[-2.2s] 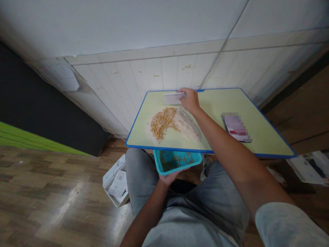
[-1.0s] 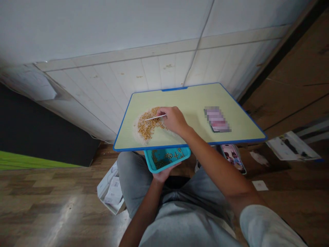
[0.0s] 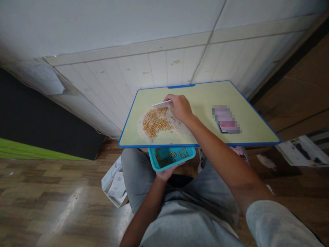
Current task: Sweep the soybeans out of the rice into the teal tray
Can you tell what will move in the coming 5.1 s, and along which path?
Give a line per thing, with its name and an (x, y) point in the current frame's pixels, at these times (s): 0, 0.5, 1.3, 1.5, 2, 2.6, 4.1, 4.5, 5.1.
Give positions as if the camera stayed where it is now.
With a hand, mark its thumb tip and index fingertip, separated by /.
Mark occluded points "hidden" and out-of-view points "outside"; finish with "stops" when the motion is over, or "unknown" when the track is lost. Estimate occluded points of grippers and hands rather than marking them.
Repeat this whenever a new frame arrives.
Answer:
white plastic scraper card: (162, 104) (163, 112) (170, 121) (174, 120) (171, 124) (173, 131) (188, 121) (183, 134) (210, 126)
right hand: (172, 104)/(163, 103) (173, 111)/(163, 110) (179, 121)/(169, 120) (182, 119)/(174, 120) (180, 124)/(171, 123) (180, 130)/(175, 129) (196, 125)/(194, 120) (189, 135)/(185, 131) (214, 126)/(217, 115)

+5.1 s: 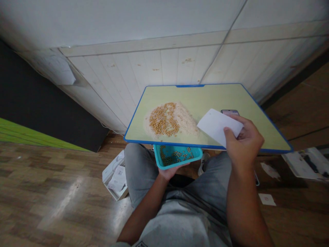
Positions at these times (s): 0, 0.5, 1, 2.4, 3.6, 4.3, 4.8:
white plastic scraper card: (220, 127) (218, 130) (217, 131) (173, 130) (171, 134) (181, 130) (186, 137)
left hand: (160, 150)/(174, 144) (160, 151)/(173, 145) (160, 151)/(174, 145) (157, 150)/(167, 141) (156, 149)/(169, 140) (157, 148)/(174, 141) (158, 149)/(175, 142)
right hand: (224, 128)/(228, 116) (224, 130)/(226, 119) (222, 131)/(224, 121) (179, 131)/(174, 124) (178, 133)/(174, 127) (186, 131)/(185, 124) (191, 136)/(191, 129)

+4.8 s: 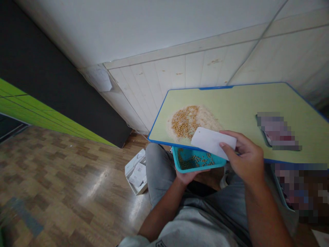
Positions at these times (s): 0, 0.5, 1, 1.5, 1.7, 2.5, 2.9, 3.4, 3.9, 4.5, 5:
white plastic scraper card: (213, 143) (224, 132) (219, 134) (216, 138) (212, 139) (203, 137) (207, 128) (212, 125) (206, 129) (204, 135) (203, 139)
right hand: (219, 143)/(219, 134) (229, 134)/(231, 125) (225, 135)/(226, 127) (222, 138)/(222, 131) (219, 139)/(218, 132) (210, 138)/(209, 130) (213, 131)/(212, 123) (218, 128)/(219, 119) (212, 131)/(211, 123) (211, 134)/(208, 128) (210, 137)/(207, 131)

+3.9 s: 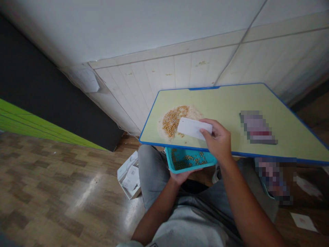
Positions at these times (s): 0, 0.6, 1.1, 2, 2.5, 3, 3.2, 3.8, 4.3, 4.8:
white plastic scraper card: (194, 128) (193, 135) (192, 138) (189, 138) (193, 133) (197, 126) (198, 125) (199, 125) (192, 133) (190, 138)
right hand: (201, 130)/(199, 123) (199, 133)/(196, 127) (198, 136)/(195, 131) (195, 137)/(192, 131) (200, 134)/(197, 126) (203, 129)/(201, 121) (204, 128)/(203, 120) (205, 128)/(204, 119) (198, 133)/(195, 126) (195, 137)/(193, 131)

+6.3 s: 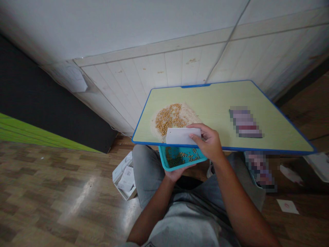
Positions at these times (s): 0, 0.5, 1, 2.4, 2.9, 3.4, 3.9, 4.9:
white plastic scraper card: (183, 136) (180, 134) (180, 133) (192, 123) (192, 122) (185, 129) (183, 135) (180, 134)
right hand: (189, 135)/(186, 129) (185, 132)/(182, 127) (186, 132)/(183, 127) (197, 126)/(196, 118) (198, 125)/(196, 117) (191, 129)/(188, 122) (188, 133)/(185, 127) (185, 132)/(182, 128)

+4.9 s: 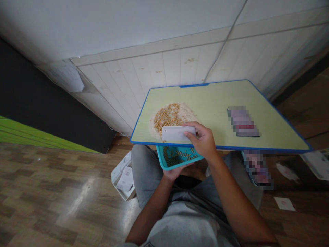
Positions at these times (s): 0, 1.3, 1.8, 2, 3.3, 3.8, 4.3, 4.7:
white plastic scraper card: (178, 134) (193, 118) (187, 122) (185, 123) (179, 134) (183, 130) (184, 125) (188, 121)
right hand: (183, 132)/(180, 128) (198, 122)/(197, 114) (193, 124)/(190, 116) (191, 125)/(188, 117) (183, 132)/(181, 126) (188, 130)/(187, 123) (190, 126)/(188, 119) (193, 124)/(192, 116)

